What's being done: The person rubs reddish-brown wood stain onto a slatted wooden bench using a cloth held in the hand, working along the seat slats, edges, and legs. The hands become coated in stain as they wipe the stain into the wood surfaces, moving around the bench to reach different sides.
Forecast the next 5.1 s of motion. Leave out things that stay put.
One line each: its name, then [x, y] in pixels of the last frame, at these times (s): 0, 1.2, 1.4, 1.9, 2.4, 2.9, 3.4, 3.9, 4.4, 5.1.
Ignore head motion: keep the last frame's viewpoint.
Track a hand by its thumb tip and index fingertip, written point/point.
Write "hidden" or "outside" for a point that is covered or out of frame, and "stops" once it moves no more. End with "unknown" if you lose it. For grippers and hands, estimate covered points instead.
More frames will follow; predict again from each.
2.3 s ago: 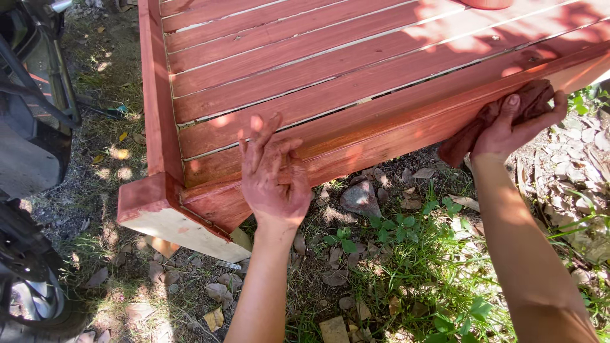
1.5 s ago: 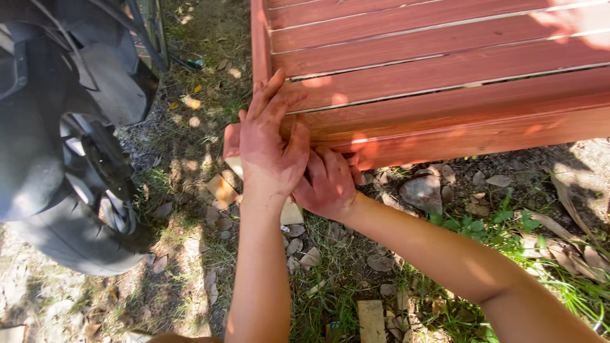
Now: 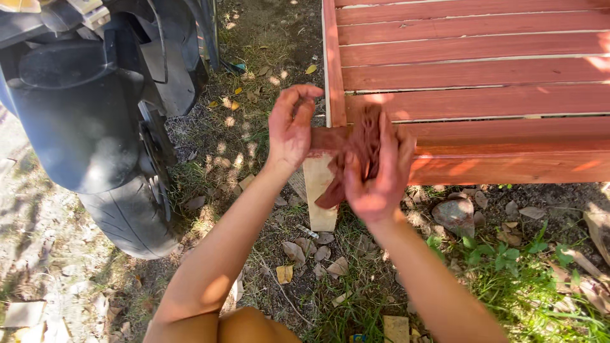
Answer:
stain-soaked reddish-brown cloth: [358, 152] [336, 166] [324, 183] [319, 178] [307, 171] [325, 151] [335, 171] [337, 179] [343, 165] [344, 165]
left hand: [307, 100]/[316, 95] [301, 111]/[309, 105] [292, 110]/[299, 102] [273, 103]/[279, 99] [287, 107]/[293, 104] [300, 110]/[308, 107] [316, 126]/[324, 124] [311, 118]/[323, 119] [316, 110]/[329, 105] [308, 104]/[328, 105]
right hand: [349, 157]/[381, 119] [323, 177]/[331, 158] [306, 194]/[308, 187] [315, 191]/[312, 178] [302, 187]/[299, 176] [322, 166]/[324, 160] [331, 180]/[343, 171] [328, 183]/[338, 176] [333, 169]/[345, 142] [337, 168]/[353, 141]

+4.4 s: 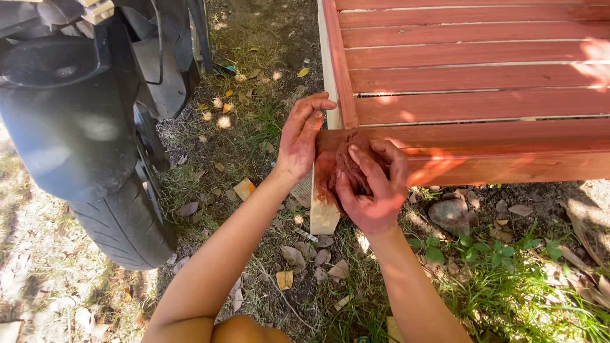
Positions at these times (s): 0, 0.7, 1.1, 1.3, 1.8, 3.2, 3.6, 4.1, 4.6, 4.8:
stain-soaked reddish-brown cloth: [351, 167] [352, 166] [357, 124] [347, 136] [348, 175] [349, 166] [351, 164] [350, 166] [348, 163] [348, 161]
left hand: [321, 112]/[332, 107] [313, 106]/[331, 107] [312, 108]/[329, 107] [315, 102]/[331, 101] [321, 98]/[335, 102] [322, 103]/[330, 93] stops
right hand: [340, 170]/[353, 143] [344, 169]/[362, 143] [354, 109]/[371, 81] [333, 130]/[351, 91] [333, 186]/[352, 171] [337, 182]/[366, 153] [337, 181]/[369, 149] [338, 181]/[369, 148] [338, 180]/[367, 146] [342, 174]/[363, 136]

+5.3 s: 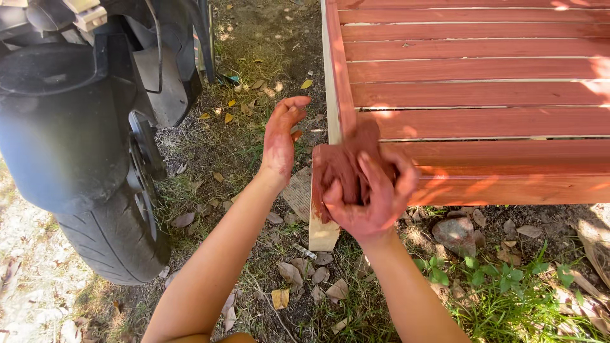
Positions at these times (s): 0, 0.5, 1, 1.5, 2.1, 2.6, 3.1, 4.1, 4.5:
stain-soaked reddish-brown cloth: [351, 167] [341, 163] [313, 242] [354, 197] [355, 188] [354, 215] [351, 161] [396, 192] [438, 216]
left hand: [295, 110]/[306, 103] [295, 113]/[308, 108] [295, 125]/[309, 123] [296, 133]/[314, 125] [305, 147]/[324, 139] [310, 143]/[331, 136] [309, 140]/[333, 133] [418, 152]/[422, 129] [460, 179]/[459, 151]
right hand: [337, 181]/[363, 162] [332, 167]/[347, 155] [314, 247]/[309, 249] [346, 212]/[355, 211] [349, 201]/[357, 201] [346, 223]/[368, 209] [349, 155]/[352, 131] [386, 202]/[385, 173] [423, 216]/[436, 177]

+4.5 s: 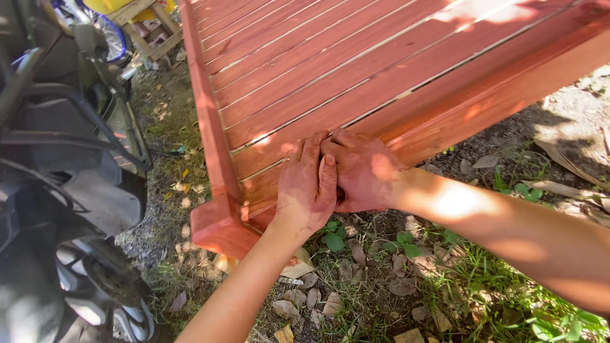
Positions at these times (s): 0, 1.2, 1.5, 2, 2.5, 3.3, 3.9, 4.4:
stain-soaked reddish-brown cloth: [340, 195] [549, 126] [562, 117] [392, 148] [284, 188] [313, 225] [271, 219] [367, 161]
left hand: [330, 157]/[323, 131] [587, 46]/[562, 17] [606, 33]/[573, 8] [398, 131]/[377, 102] [264, 133]/[263, 120] [263, 128]/[266, 114] [221, 118]/[224, 102] [277, 125]/[272, 108]
right hand: [329, 202]/[318, 162] [523, 95]/[538, 44] [531, 78]/[550, 26] [376, 162]/[372, 132] [261, 211]/[254, 199] [316, 245]/[303, 238] [276, 232]/[250, 238] [368, 180]/[353, 180]

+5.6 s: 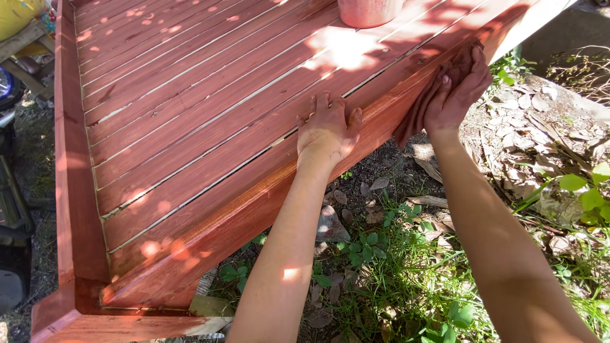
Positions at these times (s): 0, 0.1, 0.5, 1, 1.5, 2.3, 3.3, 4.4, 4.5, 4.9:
stain-soaked reddish-brown cloth: [434, 93] [434, 93] [373, 139] [446, 91] [427, 100] [201, 255] [354, 146] [537, 45] [544, 44] [438, 129]
left hand: [358, 113]/[339, 106] [358, 113]/[342, 107] [348, 105]/[341, 108] [351, 114]/[339, 118] [344, 115]/[345, 107] [190, 167]/[191, 147] [321, 144]/[313, 125] [453, 67]/[446, 60] [454, 69]/[448, 62] [449, 78]/[445, 68]
right hand: [449, 76]/[477, 53] [448, 82]/[482, 59] [377, 136]/[410, 118] [479, 52]/[503, 45] [435, 75]/[474, 61] [162, 287]/[144, 279] [352, 164]/[339, 160] [538, 43]/outside [532, 56]/[596, 11] [425, 132]/[455, 106]

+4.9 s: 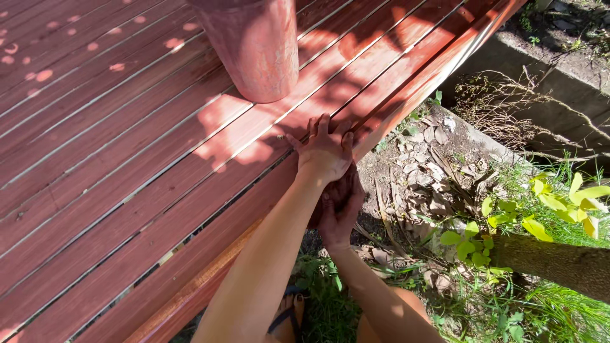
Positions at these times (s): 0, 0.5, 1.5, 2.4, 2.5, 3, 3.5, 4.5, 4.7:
stain-soaked reddish-brown cloth: [338, 191] [414, 118] [366, 161] [375, 155] [383, 146] [416, 126] [469, 114] [489, 75] [495, 62]
left hand: [349, 138]/[347, 121] [350, 144]/[348, 129] [357, 141]/[352, 124] [366, 147]/[349, 125] [366, 148]/[350, 127] [409, 103]/[398, 94] [444, 113]/[440, 108] [456, 94]/[453, 72] [446, 95]/[449, 74]
right hand: [327, 194]/[354, 168] [410, 126]/[440, 98] [362, 171]/[388, 149] [376, 156]/[398, 135] [383, 147]/[402, 126] [420, 119]/[442, 98] [465, 109]/[477, 98] [485, 70]/[497, 56] [492, 56]/[511, 37]

